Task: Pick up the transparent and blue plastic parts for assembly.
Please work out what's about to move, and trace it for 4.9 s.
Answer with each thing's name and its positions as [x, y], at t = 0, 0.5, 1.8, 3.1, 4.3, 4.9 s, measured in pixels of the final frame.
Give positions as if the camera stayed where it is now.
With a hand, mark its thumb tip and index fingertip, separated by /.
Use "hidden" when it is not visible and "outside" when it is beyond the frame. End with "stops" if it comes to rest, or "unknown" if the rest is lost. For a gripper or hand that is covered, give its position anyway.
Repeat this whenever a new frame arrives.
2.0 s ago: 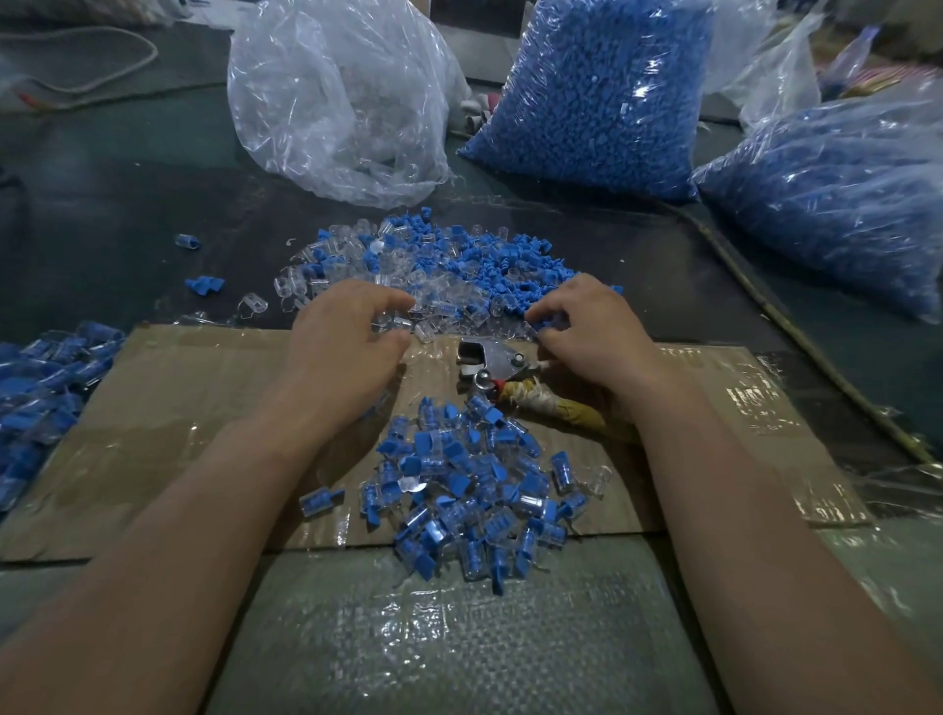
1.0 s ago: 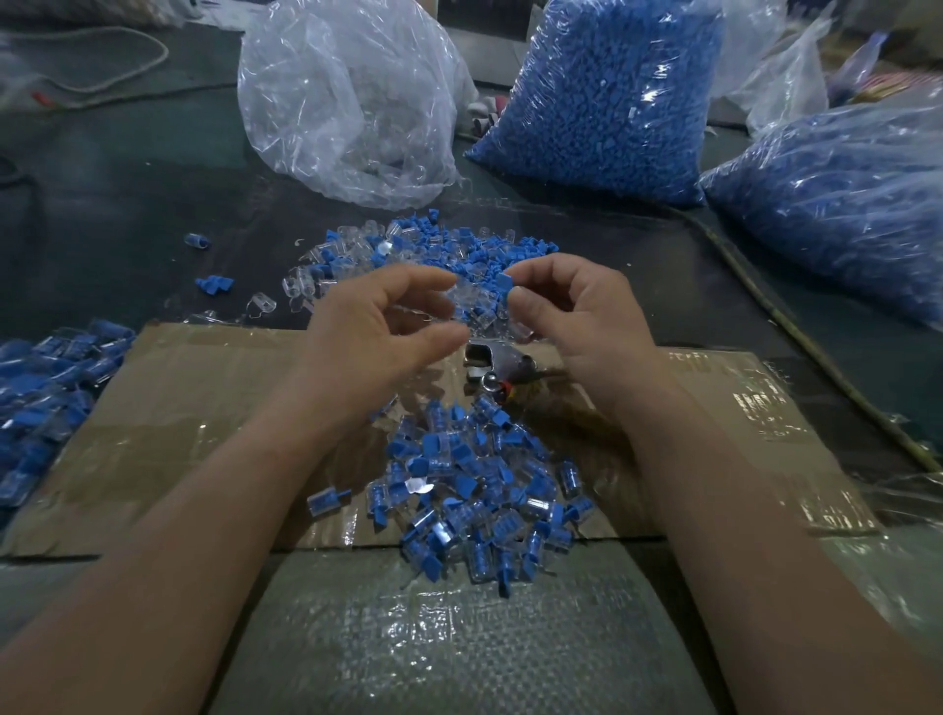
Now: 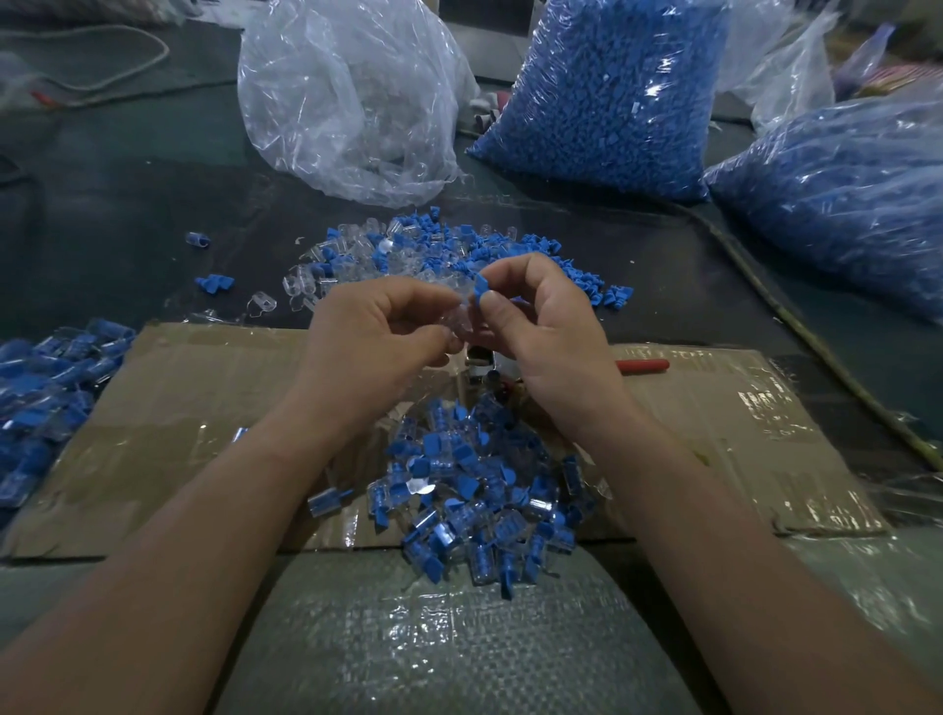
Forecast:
small transparent plastic housing: [458, 317] [452, 297] [456, 302] [453, 317] [455, 322] [463, 328]
small blue plastic insert: [480, 286] [470, 296] [475, 298] [464, 318] [466, 322] [471, 328]
left hand: [458, 331]/[473, 301] [440, 314]/[452, 297] [444, 321]/[454, 295] [451, 331]/[462, 315] [448, 325]/[460, 320] [459, 347]/[468, 329]
right hand: [471, 294]/[471, 281] [474, 294]/[459, 275] [481, 296]/[482, 282] [467, 320]/[452, 302] [453, 343]/[448, 288] [465, 336]/[461, 302]

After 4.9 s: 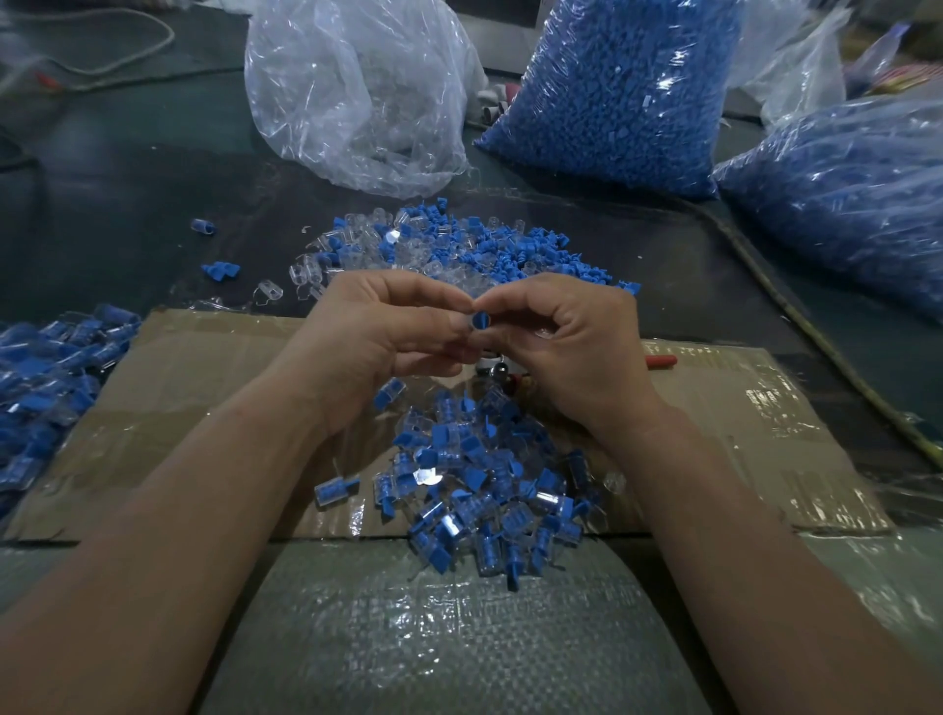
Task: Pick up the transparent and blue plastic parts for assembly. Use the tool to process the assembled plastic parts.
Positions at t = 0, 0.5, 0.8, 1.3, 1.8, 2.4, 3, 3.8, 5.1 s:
metal pliers with taped yellow and red handles: [551, 383] [551, 383] [551, 383] [555, 384] [560, 362] [560, 285] [518, 318] [531, 320] [533, 379]
small transparent plastic housing: [471, 320] [465, 329] [455, 312] [449, 310] [448, 305] [429, 281] [432, 276] [428, 270] hidden
small blue plastic insert: [480, 320] [474, 331] [461, 310] [457, 308] [454, 304] [435, 278] [435, 272] [431, 266] hidden
left hand: [468, 339]/[477, 321] [467, 341]/[467, 332] [456, 318]/[452, 316] [453, 316]/[447, 311] [448, 315]/[446, 313] [430, 288]/[429, 279] [436, 284]/[435, 272] [424, 277]/[422, 270] [407, 312]/[411, 261]
right hand: [473, 328]/[470, 294] [463, 339]/[459, 307] [492, 351]/[495, 306] [560, 435]/[540, 345] [554, 385]/[545, 370] [557, 323]/[559, 298] [511, 355]/[513, 333] [515, 355]/[511, 319] [505, 428]/[502, 347]

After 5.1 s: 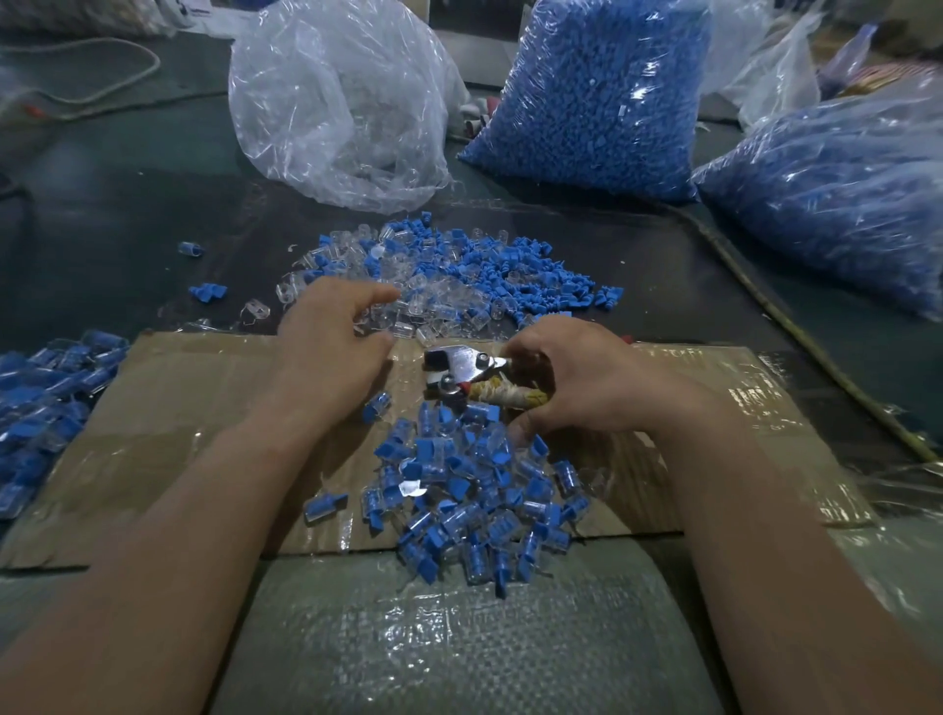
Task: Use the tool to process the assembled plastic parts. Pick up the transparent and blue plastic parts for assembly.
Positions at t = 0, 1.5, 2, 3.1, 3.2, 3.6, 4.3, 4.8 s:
small transparent plastic housing: hidden [419, 318] [422, 325] [412, 371] [412, 371] [423, 331] [441, 333] [445, 324]
small blue plastic insert: hidden [560, 324] [544, 294] [461, 336] [461, 337] [463, 327] [448, 335] [452, 325]
left hand: [394, 326]/[396, 276] [426, 337]/[433, 297] [428, 344]/[420, 313] [416, 391]/[416, 377] [416, 383]/[416, 375] [431, 352]/[422, 320] [442, 344]/[452, 316] [445, 337]/[452, 310]
right hand: [493, 436]/[489, 356] [565, 320]/[548, 312] [545, 287]/[535, 281] [456, 334]/[456, 326] [456, 335]/[455, 325] [456, 329]/[452, 317] [440, 341]/[451, 334] [432, 342]/[438, 297]

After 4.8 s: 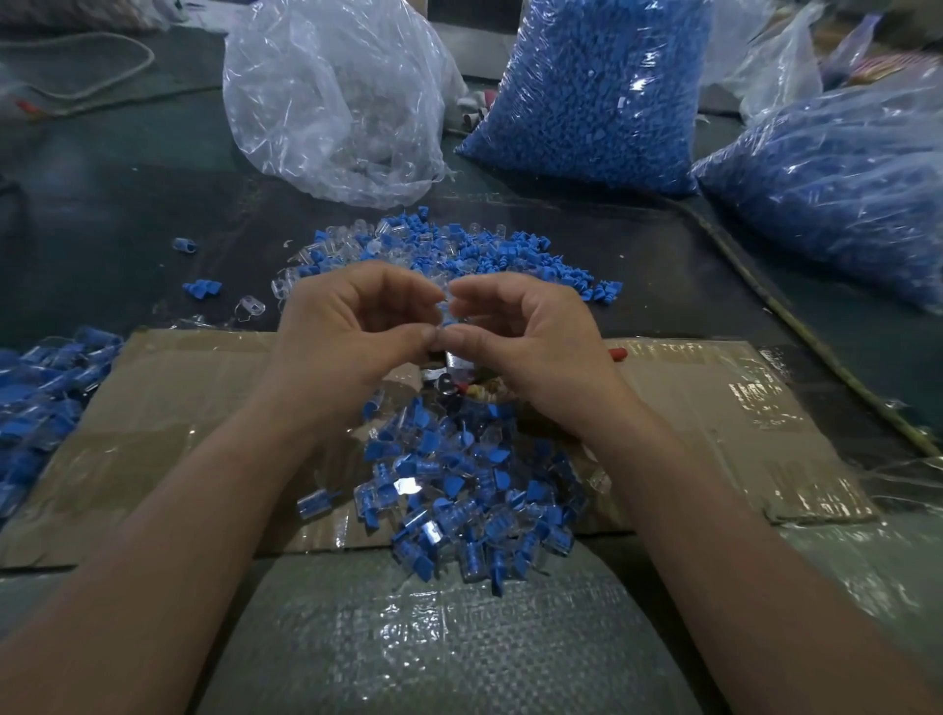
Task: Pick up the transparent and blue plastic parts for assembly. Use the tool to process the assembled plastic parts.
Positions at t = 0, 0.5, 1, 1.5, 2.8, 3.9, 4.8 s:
metal pliers with taped yellow and red handles: [505, 392] [505, 392] [505, 392] [505, 392] [505, 392] [516, 367] [486, 316]
small transparent plastic housing: [441, 318] [437, 322] [435, 324] [438, 327] [427, 320] [421, 312] [402, 279]
small blue plastic insert: [448, 320] [444, 319] [444, 322] [451, 322] [434, 319] [427, 310] [405, 275]
left hand: [441, 333]/[448, 305] [450, 336]/[443, 331] [437, 335]/[433, 327] [430, 345]/[442, 327] [431, 332]/[427, 323] [420, 321]/[417, 313] [406, 288]/[403, 278]
right hand: [427, 337]/[434, 292] [429, 342]/[452, 316] [441, 333]/[433, 296] [451, 324]/[448, 290] [511, 345]/[513, 305] [521, 383]/[509, 368] [496, 348]/[496, 319]

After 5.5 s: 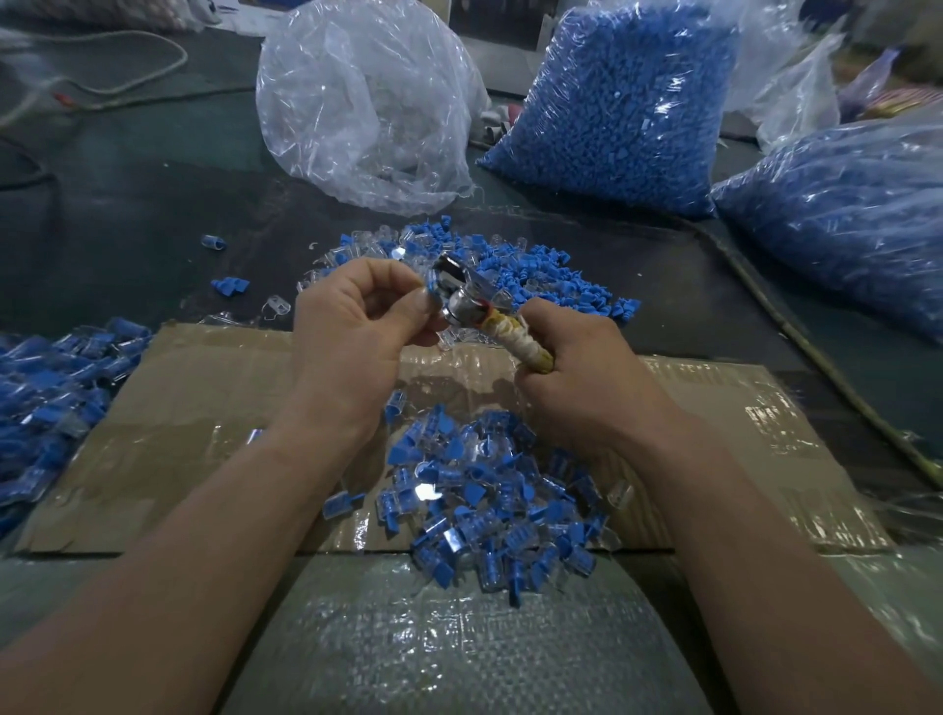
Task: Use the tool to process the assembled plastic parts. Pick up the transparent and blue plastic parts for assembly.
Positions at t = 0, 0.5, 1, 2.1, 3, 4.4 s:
metal pliers with taped yellow and red handles: [517, 336] [531, 335] [546, 351] [524, 386] [529, 385] [522, 396]
left hand: [431, 296]/[431, 286] [426, 297]/[428, 290] [467, 410]/[470, 398] [354, 310]/[355, 277] [384, 294]/[387, 283] [431, 345]/[427, 338]
right hand: [520, 368]/[523, 359] [524, 368]/[522, 338] [505, 391]/[540, 339] [500, 386]/[489, 348] [491, 371]/[497, 354] [492, 370]/[499, 355]

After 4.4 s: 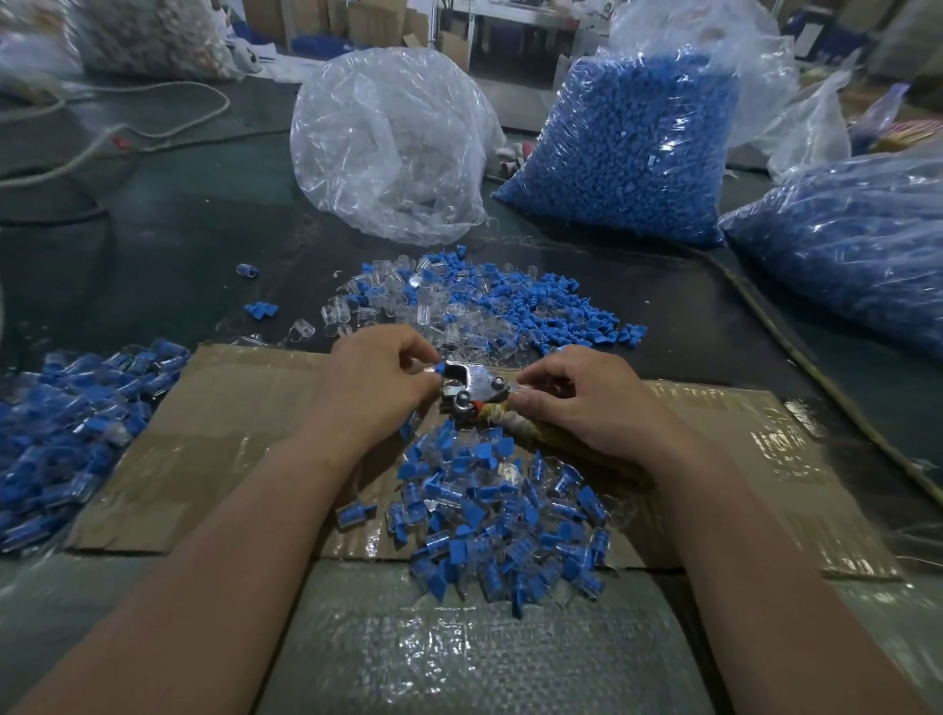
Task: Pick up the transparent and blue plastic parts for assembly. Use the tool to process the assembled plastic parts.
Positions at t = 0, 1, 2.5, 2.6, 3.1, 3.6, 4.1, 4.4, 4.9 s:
small transparent plastic housing: [429, 369] [476, 348] [478, 347] [476, 345] [475, 352] [480, 361] [482, 364] [483, 363] [461, 338]
small blue plastic insert: [441, 367] [486, 349] [485, 350] [483, 348] [484, 351] [489, 360] [491, 365] [492, 364] [468, 337]
left hand: [444, 366]/[440, 359] [482, 360]/[498, 341] [479, 343]/[480, 344] [478, 341]/[480, 344] [480, 360]/[479, 353] [483, 370]/[481, 361] [487, 375]/[488, 368] [487, 372]/[492, 370] [465, 348]/[461, 340]
right hand: [500, 390]/[508, 376] [486, 353]/[479, 305] [476, 360]/[464, 312] [483, 355]/[469, 313] [469, 378]/[467, 337] [479, 377]/[471, 342] [488, 374]/[483, 338] [482, 380]/[478, 342] [532, 454]/[512, 369]

